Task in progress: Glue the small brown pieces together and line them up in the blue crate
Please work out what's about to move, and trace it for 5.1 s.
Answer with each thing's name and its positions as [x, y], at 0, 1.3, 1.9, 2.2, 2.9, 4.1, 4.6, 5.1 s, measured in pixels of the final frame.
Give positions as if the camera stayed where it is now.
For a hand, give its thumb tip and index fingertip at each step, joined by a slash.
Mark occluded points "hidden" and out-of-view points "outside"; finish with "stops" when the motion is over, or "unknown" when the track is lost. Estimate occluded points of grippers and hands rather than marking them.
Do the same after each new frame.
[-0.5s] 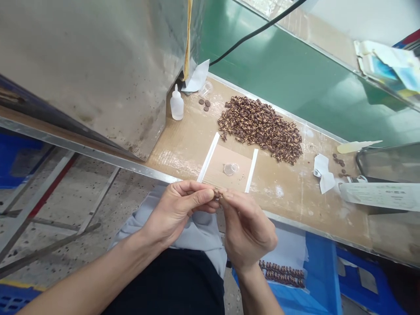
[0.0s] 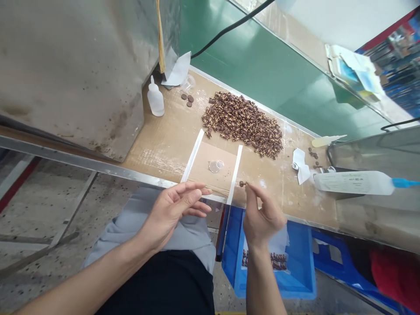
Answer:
small brown and gold piece: [243, 184] [228, 227] [239, 230] [246, 237] [237, 237] [247, 235] [241, 234] hidden
left hand: [207, 190]/[207, 186] [221, 232]/[229, 233] [231, 231]/[238, 243] [232, 237]/[241, 246] [215, 225]/[232, 225] unknown
right hand: [246, 189]/[246, 187] [237, 231]/[241, 233] [251, 237]/[253, 238] [262, 245]/[269, 244] [252, 252]/[254, 247] [244, 231]/[244, 232] [236, 234]/[237, 232] [240, 237]/[237, 238]

